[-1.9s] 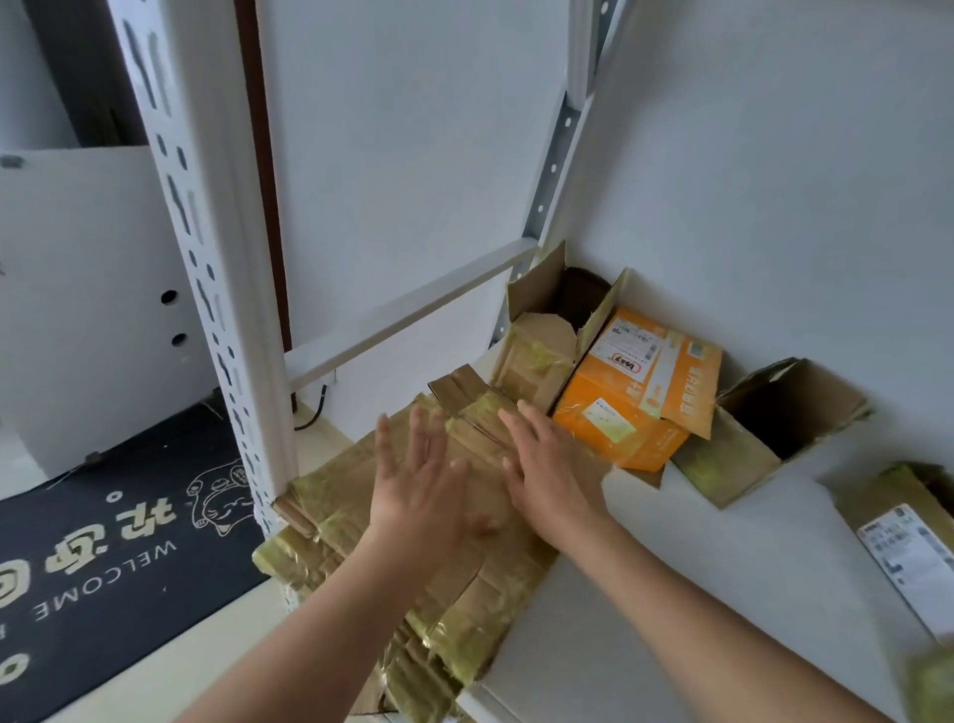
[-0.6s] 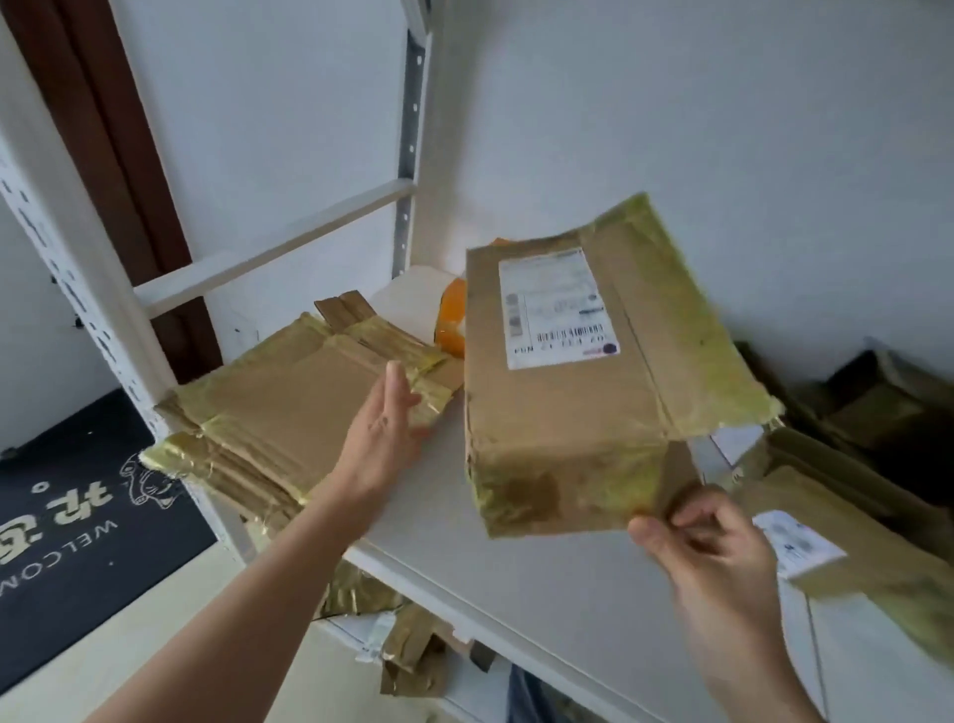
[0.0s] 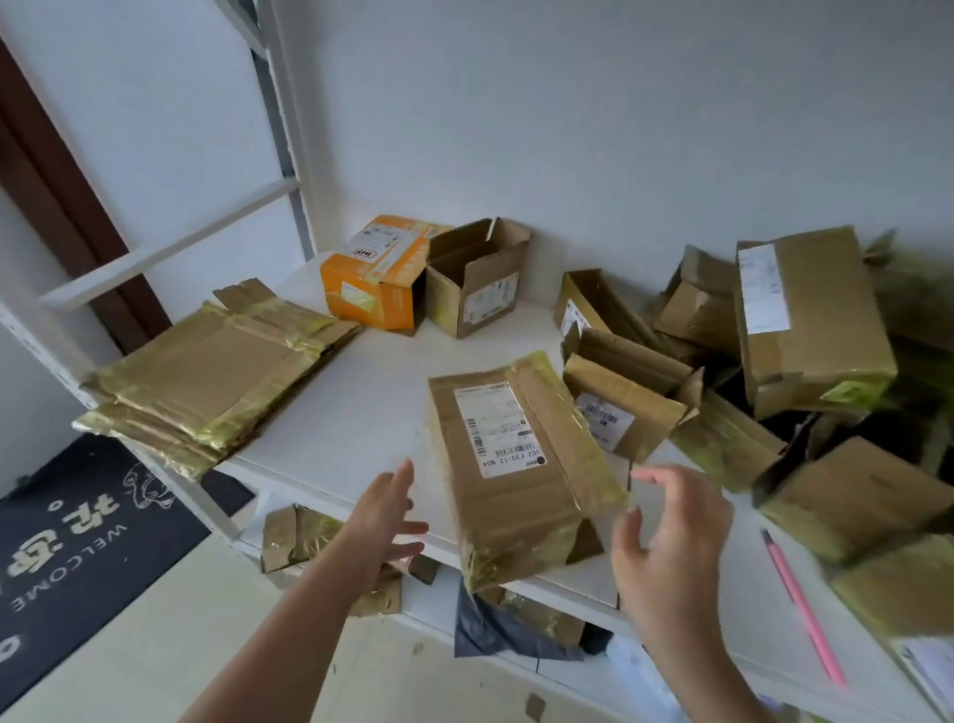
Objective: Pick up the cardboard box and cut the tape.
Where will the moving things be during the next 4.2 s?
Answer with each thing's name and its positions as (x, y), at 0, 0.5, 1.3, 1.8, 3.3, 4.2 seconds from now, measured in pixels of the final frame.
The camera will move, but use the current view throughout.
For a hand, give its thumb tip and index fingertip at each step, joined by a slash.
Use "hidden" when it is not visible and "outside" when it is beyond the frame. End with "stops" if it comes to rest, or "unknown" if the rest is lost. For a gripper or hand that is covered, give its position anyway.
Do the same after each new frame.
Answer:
brown taped cardboard box: (514, 470) (540, 499) (659, 571) (631, 549) (604, 560) (606, 534)
pink utility knife: (803, 608) (803, 608) (803, 608) (796, 568) (603, 474) outside
left hand: (411, 461)/(416, 485) (508, 488)/(509, 518) (656, 527)/(621, 580) (623, 529)/(571, 526) (563, 497)/(549, 472) (570, 512)/(540, 487)
right hand: (634, 520)/(638, 484) (613, 558)/(587, 490) (765, 574)/(738, 586) (814, 584)/(792, 554) (575, 463)/(571, 457) (893, 708)/outside

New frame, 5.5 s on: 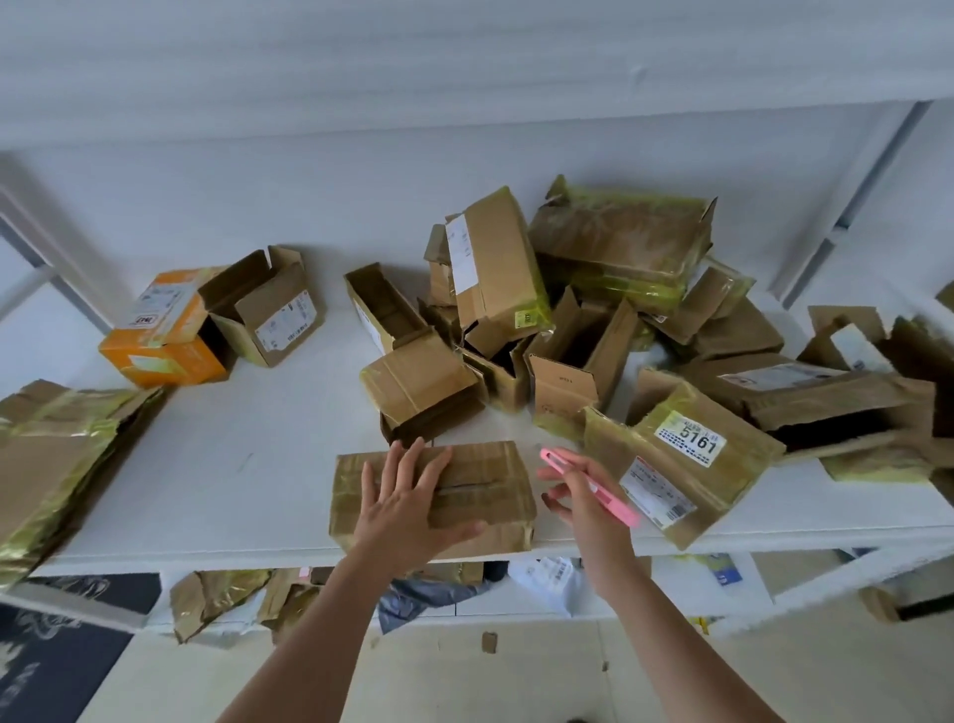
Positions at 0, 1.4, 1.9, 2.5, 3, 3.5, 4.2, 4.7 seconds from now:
brown taped cardboard box: (435, 498) (442, 497) (441, 496) (445, 523) (431, 511) (422, 509) stops
pink utility knife: (590, 487) (597, 498) (590, 493) (626, 526) (579, 499) (568, 500) (600, 552) (584, 542)
left hand: (486, 522)/(450, 442) (492, 522)/(448, 444) (491, 520)/(446, 441) (438, 453)/(386, 429) (424, 471)/(385, 443) (472, 514)/(430, 437) stops
right hand: (561, 465)/(547, 458) (560, 479)/(545, 486) (554, 476)/(540, 478) (590, 499)/(578, 489) (550, 466)/(544, 457) (539, 480)/(528, 475) (558, 531)/(548, 539) (549, 524)/(539, 528)

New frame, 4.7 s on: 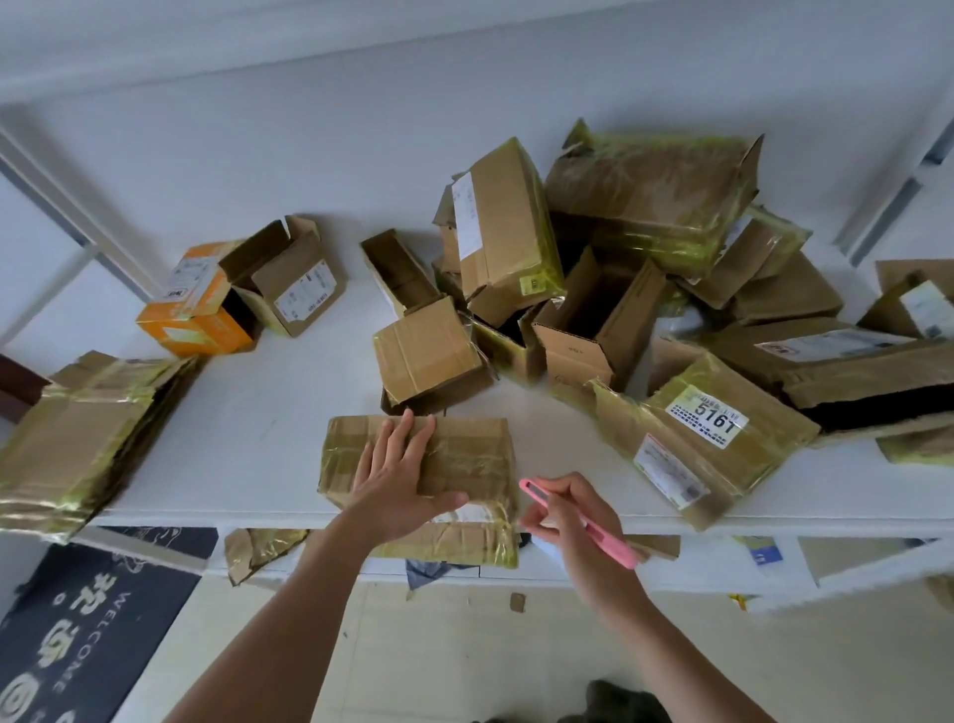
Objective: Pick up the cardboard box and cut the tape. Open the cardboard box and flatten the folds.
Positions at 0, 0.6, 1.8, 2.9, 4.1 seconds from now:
brown taped cardboard box: (423, 484) (425, 480) (380, 441) (391, 443) (403, 440)
pink utility knife: (578, 523) (549, 462) (432, 481) stops
left hand: (467, 488)/(428, 409) (466, 473)/(432, 412) (371, 426)/(327, 367) (374, 429)/(349, 378) (384, 439)/(370, 383)
right hand: (546, 502)/(535, 505) (562, 449)/(541, 415) (391, 445)/(418, 358) (378, 421)/(396, 334) (372, 419)/(421, 315)

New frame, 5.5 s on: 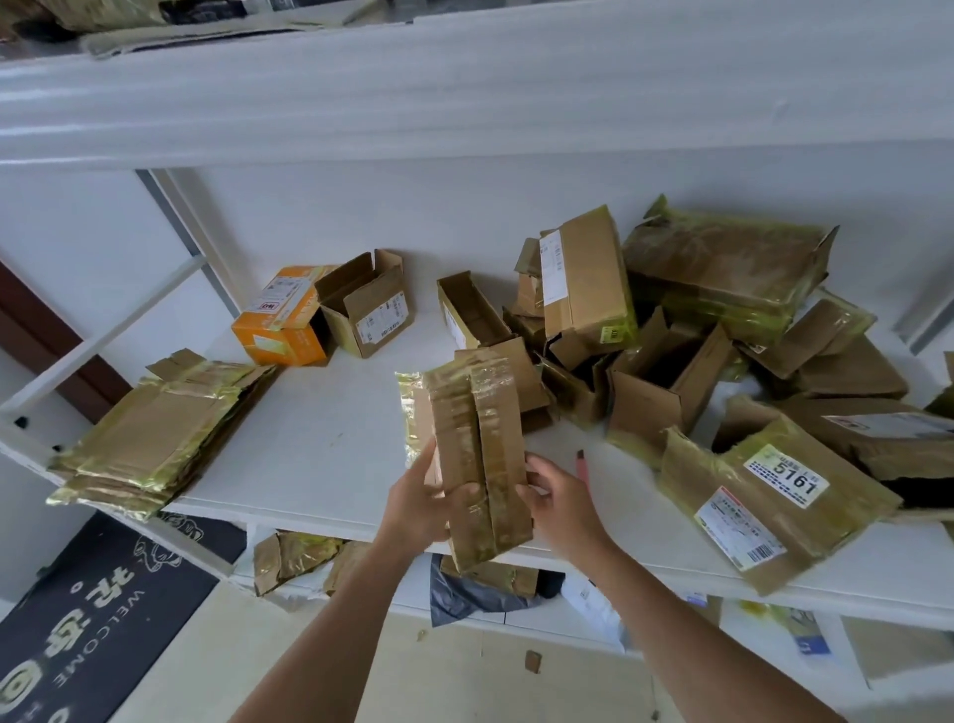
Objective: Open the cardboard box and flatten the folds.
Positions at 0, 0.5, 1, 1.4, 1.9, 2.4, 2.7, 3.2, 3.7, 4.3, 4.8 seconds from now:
brown taped cardboard box: (471, 455) (456, 461) (433, 467) (439, 474) (448, 472) (446, 478) (439, 494) (450, 428) (436, 484) (416, 535) (420, 554)
left hand: (476, 485)/(443, 435) (474, 503)/(451, 477) (452, 511)/(447, 519) (440, 521)/(437, 526) (442, 525)/(442, 528) (471, 523)/(460, 532) (441, 563)/(451, 538) (405, 467)/(408, 434) (387, 516)/(307, 503) (285, 581)/(326, 564) (343, 613)/(350, 618)
right hand: (517, 489)/(507, 455) (505, 473)/(508, 462) (461, 520)/(487, 488) (482, 498)/(476, 477) (491, 499)/(493, 457) (493, 526)/(494, 474) (512, 526)/(500, 479) (513, 467)/(554, 420) (541, 494)/(535, 396) (540, 561)/(446, 533) (466, 529)/(466, 486)

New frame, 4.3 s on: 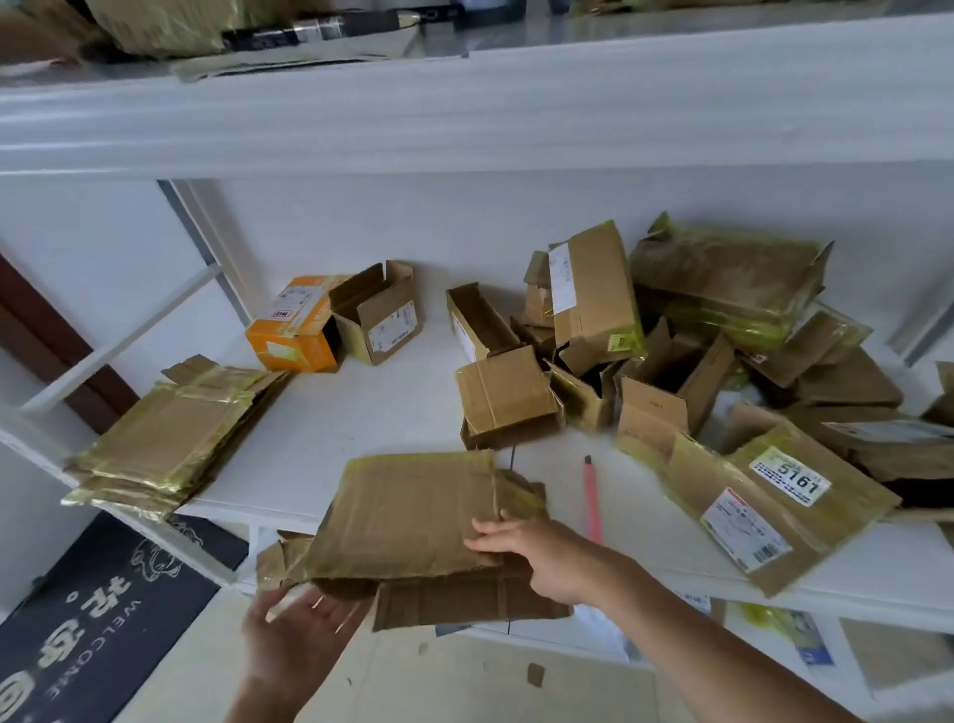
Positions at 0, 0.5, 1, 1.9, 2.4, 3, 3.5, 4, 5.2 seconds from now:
brown taped cardboard box: (432, 534) (436, 555) (434, 534) (436, 465) (412, 484) (402, 484) (402, 524) (425, 576) (428, 565)
left hand: (305, 577)/(344, 562) (359, 611)/(365, 617) (373, 516)/(367, 493) (300, 529)/(339, 491) (350, 505)/(320, 473) (284, 517)/(298, 519) (293, 528)/(314, 531) (337, 580)/(332, 578) (341, 608)/(347, 590)
right hand: (554, 559)/(462, 531) (479, 529)/(478, 488) (475, 524)/(486, 484) (484, 428)/(508, 402) (463, 453)/(485, 414) (469, 473)/(489, 428) (491, 483)/(518, 432) (494, 536)/(508, 464) (438, 565)/(455, 504)

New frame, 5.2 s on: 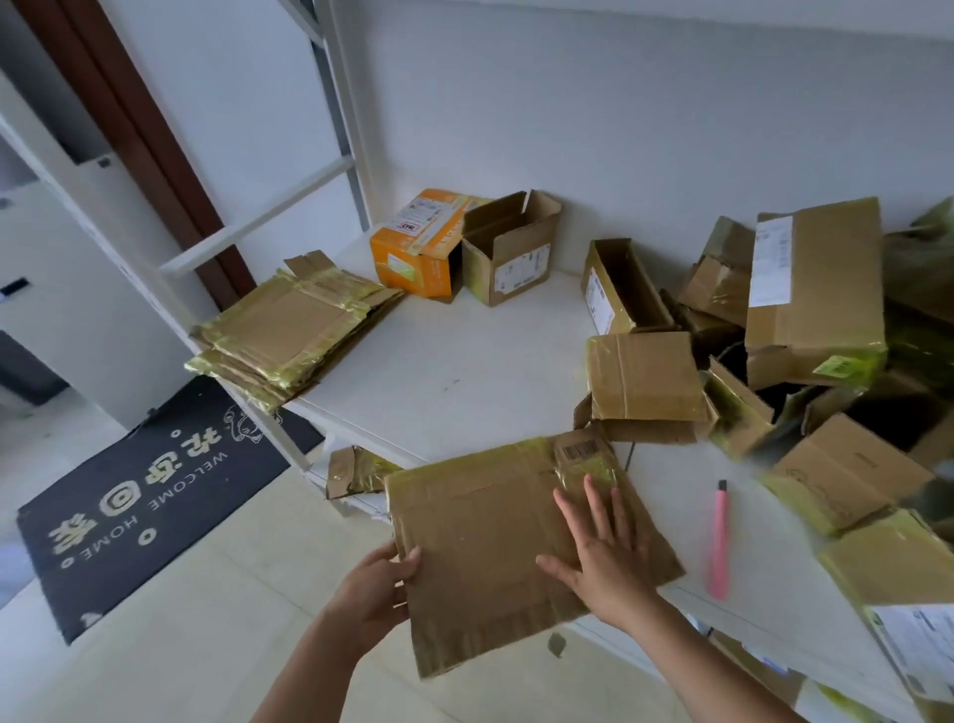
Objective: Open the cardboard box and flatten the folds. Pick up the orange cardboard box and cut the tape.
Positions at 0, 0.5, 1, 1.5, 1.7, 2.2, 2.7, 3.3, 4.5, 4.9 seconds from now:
brown taped cardboard box: (514, 540) (359, 436) (258, 316) (266, 314) (276, 315) (274, 322) (280, 322) (276, 315) stops
orange cardboard box: (423, 243) (423, 243) (423, 243) (423, 243) (423, 243) (423, 243) (423, 243) (421, 238) (430, 332) (468, 374)
left hand: (422, 557)/(431, 540) (266, 503)/(278, 482) (220, 369)/(207, 354) (260, 351)/(247, 289) (282, 364)/(277, 304) (296, 333)/(277, 303) (301, 318)/(289, 308) (366, 264)/(370, 250) (409, 306)/(406, 303) (457, 363)/(455, 367)
right hand: (537, 553)/(559, 487) (422, 465)/(477, 406) (337, 326)/(355, 282) (337, 329)/(359, 304) (323, 305)/(332, 266) (314, 312)/(339, 292) (349, 276)/(353, 247) (416, 256)/(425, 236) (466, 298)/(465, 299) (497, 376)/(501, 365)

